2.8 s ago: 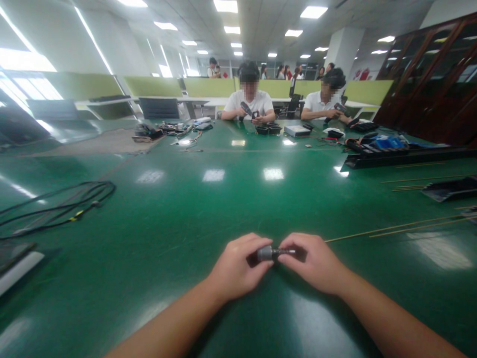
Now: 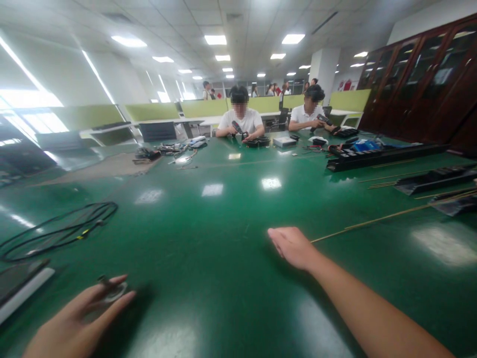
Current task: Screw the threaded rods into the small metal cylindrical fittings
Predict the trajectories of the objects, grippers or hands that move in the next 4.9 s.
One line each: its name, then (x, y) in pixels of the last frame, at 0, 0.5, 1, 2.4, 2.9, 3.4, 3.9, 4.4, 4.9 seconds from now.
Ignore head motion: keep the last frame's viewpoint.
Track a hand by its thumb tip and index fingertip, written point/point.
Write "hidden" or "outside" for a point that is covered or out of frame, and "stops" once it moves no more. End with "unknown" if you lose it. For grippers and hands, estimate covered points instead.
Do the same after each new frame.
metal cylindrical fitting with dark stem: hidden hidden hidden hidden hidden hidden (246, 248) (249, 254) (252, 258)
right hand: (269, 230)/(279, 251) (268, 233)/(277, 251) (264, 245)/(272, 252) (266, 255)/(268, 254) (266, 255)/(268, 255) (267, 255)/(268, 255) (266, 253)/(264, 250) (266, 261)/(260, 248) (260, 265)/(260, 259)

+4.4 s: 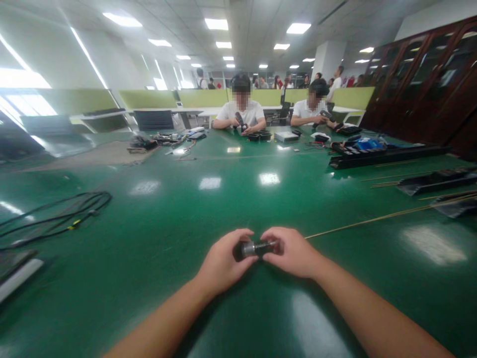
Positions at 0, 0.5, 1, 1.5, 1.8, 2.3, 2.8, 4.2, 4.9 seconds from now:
metal cylindrical fitting with dark stem: (250, 250) (253, 253) (252, 253) (252, 252) (251, 252) (252, 253) (251, 252) (247, 247) (234, 232)
left hand: (252, 256)/(253, 236) (255, 258)/(259, 250) (256, 259)/(257, 248) (256, 259)/(257, 247) (255, 259)/(256, 248) (255, 259)/(257, 248) (254, 258)/(256, 248) (249, 254)/(251, 242) (244, 234)/(237, 226)
right hand: (267, 257)/(261, 244) (262, 261)/(261, 254) (262, 255)/(260, 254) (263, 256)/(260, 254) (264, 256)/(261, 255) (263, 257)/(263, 255) (264, 256)/(264, 254) (269, 249)/(269, 247) (270, 245)/(271, 243)

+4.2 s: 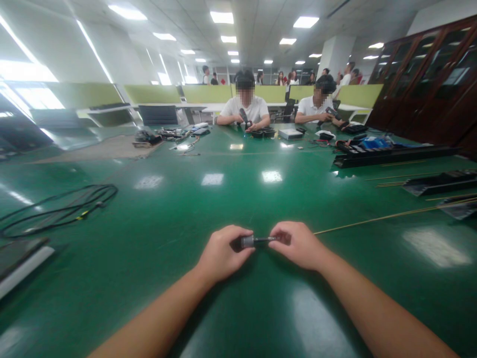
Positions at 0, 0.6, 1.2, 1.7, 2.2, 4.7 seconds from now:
metal cylindrical fitting with dark stem: (249, 242) (237, 227) (164, 242) hidden hidden hidden
left hand: (251, 249)/(253, 237) (246, 229)/(240, 220) (178, 249)/(169, 237) unknown
right hand: (271, 244)/(271, 243) (273, 241)/(273, 239) (270, 240)/(270, 239) (268, 243)/(268, 240) (268, 243)/(268, 241) (267, 251)/(261, 240)

